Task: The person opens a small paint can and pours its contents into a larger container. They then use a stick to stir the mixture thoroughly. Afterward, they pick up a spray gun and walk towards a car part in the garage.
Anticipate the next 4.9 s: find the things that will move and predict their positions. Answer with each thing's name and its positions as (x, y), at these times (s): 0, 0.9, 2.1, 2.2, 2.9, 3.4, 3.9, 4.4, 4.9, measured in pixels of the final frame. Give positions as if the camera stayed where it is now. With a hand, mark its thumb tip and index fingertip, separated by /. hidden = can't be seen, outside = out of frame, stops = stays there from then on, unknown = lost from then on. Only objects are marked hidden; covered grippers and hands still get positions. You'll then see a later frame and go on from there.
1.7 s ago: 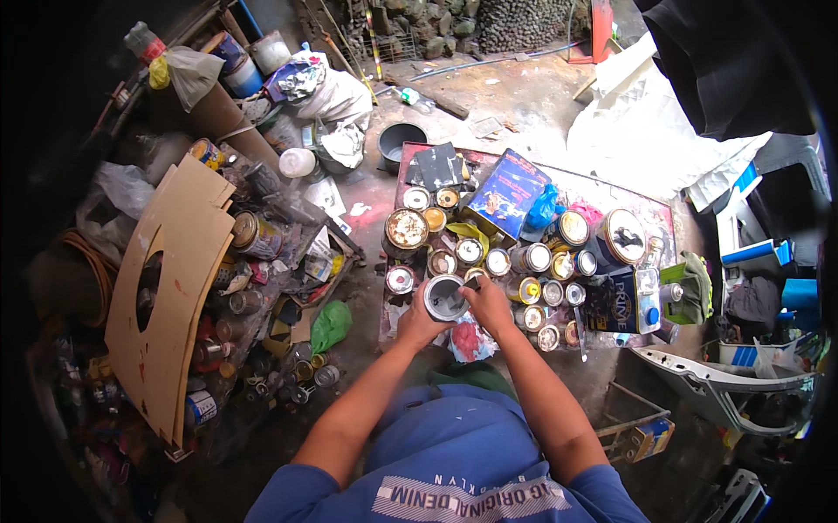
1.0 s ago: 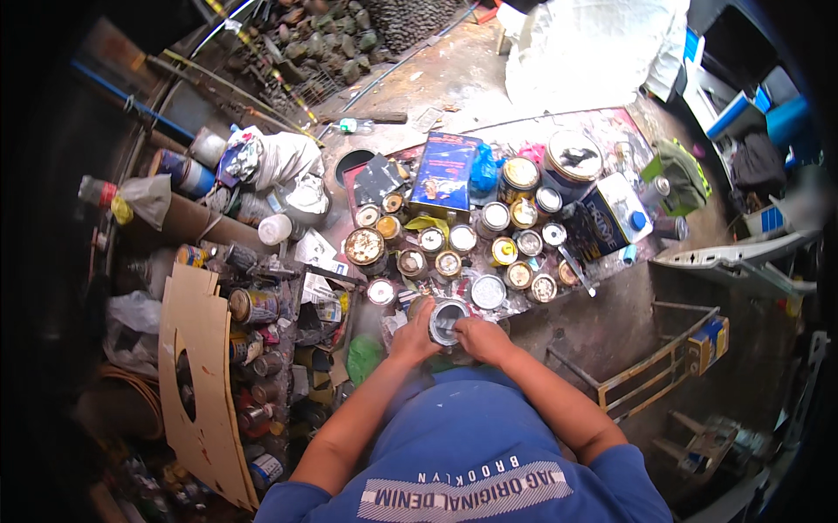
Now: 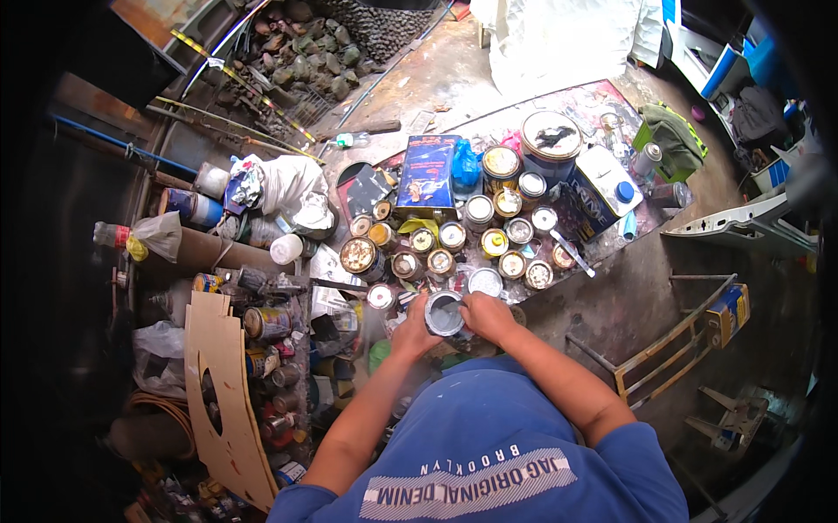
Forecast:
right hand: (462, 308)/(469, 308) (460, 329)/(463, 324) (463, 315)/(466, 308) stops

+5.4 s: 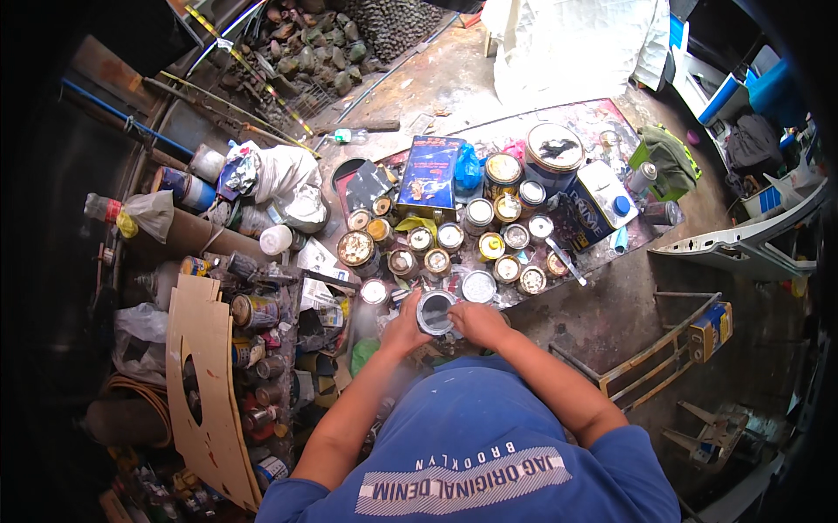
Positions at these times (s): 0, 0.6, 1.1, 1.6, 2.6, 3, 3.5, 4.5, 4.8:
open can of gray paint: (436, 312) (436, 312) (438, 313) (438, 312) (428, 305) (426, 295) stops
flat stirring stick: (440, 314) (438, 315) (442, 321) (445, 310) (428, 305) (430, 291) stops
left hand: (436, 334)/(418, 291) (438, 335)/(418, 291) (436, 335)/(419, 292) (434, 337)/(419, 293) (442, 324)/(413, 288) (448, 307)/(407, 288) (450, 338)/(408, 326) (420, 443)/(419, 445) (407, 456)/(404, 458)
right hand: (452, 319)/(454, 316) (456, 322)/(458, 320) (452, 326)/(455, 326) (457, 319)/(462, 316) (453, 296)/(452, 287) (451, 276)/(450, 262) (465, 254)/(461, 237) (450, 386)/(462, 384) (478, 409)/(482, 389)

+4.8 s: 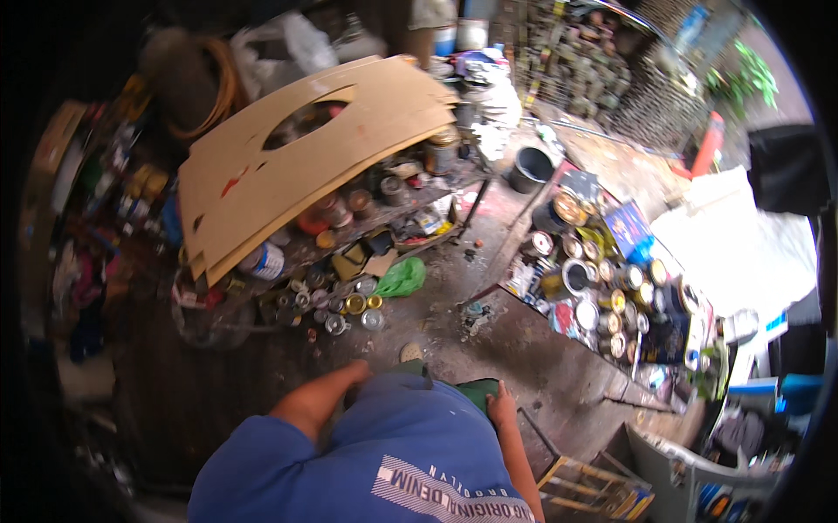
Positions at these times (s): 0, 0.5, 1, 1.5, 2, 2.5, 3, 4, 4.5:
spray gun with gray cup: hidden hidden hidden hidden hidden hidden hidden (392, 269) (430, 285)
round spray gun cup lid: hidden hidden hidden hidden hidden hidden hidden (374, 254) (459, 284)
left hand: (372, 376)/(363, 375) (394, 357)/(388, 353) (403, 397)/(398, 389) (433, 394)/(436, 391) (484, 366)/(495, 364) (432, 286)/(436, 294) (404, 240)/(395, 247) (397, 273)/(399, 275) (406, 306)/(403, 275)
right hand: (486, 392)/(501, 381) (458, 435)/(462, 439) (496, 462)/(500, 454) (494, 450)/(497, 441) (470, 379)/(466, 371) (460, 358)/(459, 357) (459, 380)/(457, 376) (448, 355)/(449, 353) (451, 289)/(483, 281)

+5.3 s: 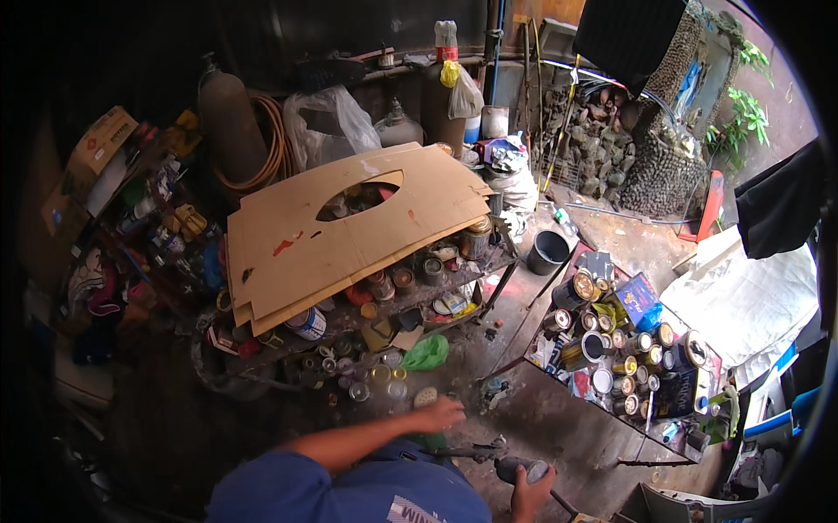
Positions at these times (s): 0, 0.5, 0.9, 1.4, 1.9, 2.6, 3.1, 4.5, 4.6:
spray gun with gray cup: (498, 460) (526, 464) (522, 456) (520, 437) (534, 417) (502, 397) (476, 380) (347, 435) (348, 435)
round spray gun cup lid: (537, 472) (559, 483) (550, 476) (552, 459) (570, 436) hidden hidden (349, 424) (348, 424)
cardboard sheet with oval hole: (356, 225) (359, 230) (366, 233) (336, 206) (307, 241) (307, 222) (326, 235) stops
left hand: (463, 417)/(462, 406) (380, 220)/(371, 215) (386, 210)/(375, 221) (351, 173)/(338, 185) (322, 210)/(310, 222) (363, 189)/(351, 194) (398, 294)/(396, 290) (306, 399)/(300, 403) (306, 396)/(300, 398)
right hand: (521, 470)/(550, 465) (543, 475)/(569, 478) (533, 466)/(558, 475) (538, 447)/(564, 455) (556, 430)/(587, 433) (524, 386)/(563, 381) (476, 370)/(505, 349) (341, 438)/(357, 414) (342, 437)/(357, 412)

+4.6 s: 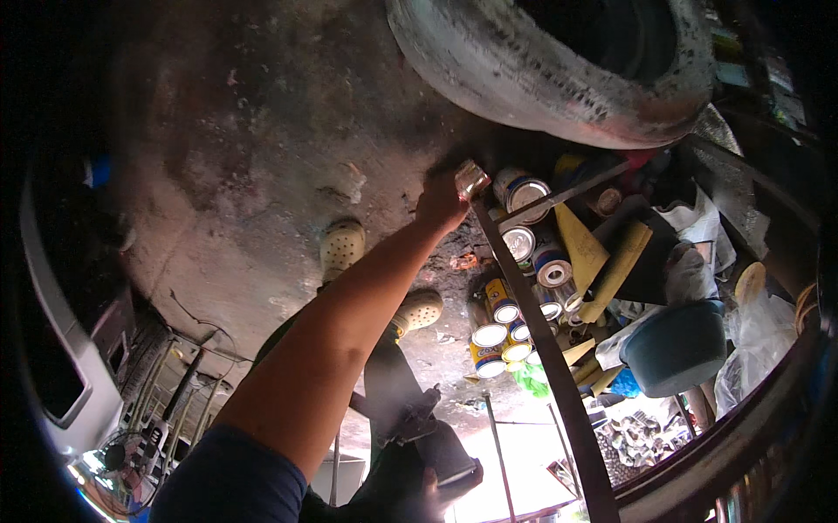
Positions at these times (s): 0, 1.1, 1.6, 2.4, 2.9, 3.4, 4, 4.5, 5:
spray gun with gray cup: (427, 434) (453, 472) outside outside outside outside outside outside (674, 507)
round spray gun cup lid: (457, 476) (473, 500) outside outside outside outside outside outside outside
small red-stained tin can: (470, 182) hidden outside outside outside outside outside hidden hidden
left hand: (465, 204)/(452, 176) outside (638, 452)/(700, 407) outside outside outside outside outside (675, 510)/(675, 502)
right hand: (427, 463)/(475, 459) (456, 499)/(483, 488) outside outside outside outside outside outside outside

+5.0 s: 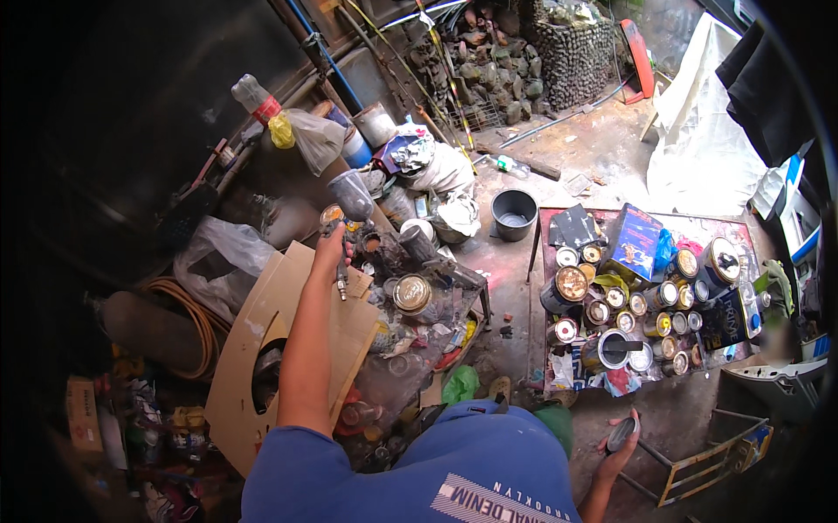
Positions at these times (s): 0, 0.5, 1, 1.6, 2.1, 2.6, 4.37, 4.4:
spray gun with gray cup: (347, 222) (356, 220) (485, 317) (567, 419) (639, 435) (673, 482) (691, 447) (695, 442)
round spray gun cup lid: (621, 434) (625, 427) (632, 425) (611, 485) (639, 502) (688, 517) (699, 488) (696, 487)
left hand: (342, 223)/(346, 234) (346, 225)/(352, 233) (467, 329)/(472, 298) (551, 420)/(571, 404) (622, 446)/(629, 428) (659, 483)/(685, 462) (678, 466)/(673, 461) (680, 463)/(675, 458)
right hand: (638, 434)/(635, 411) (647, 425)/(631, 404) (656, 427)/(634, 406) (623, 489)/(619, 479) (639, 508)/(642, 499) (690, 521)/(690, 515) (703, 490)/(698, 488) (701, 489)/(695, 488)

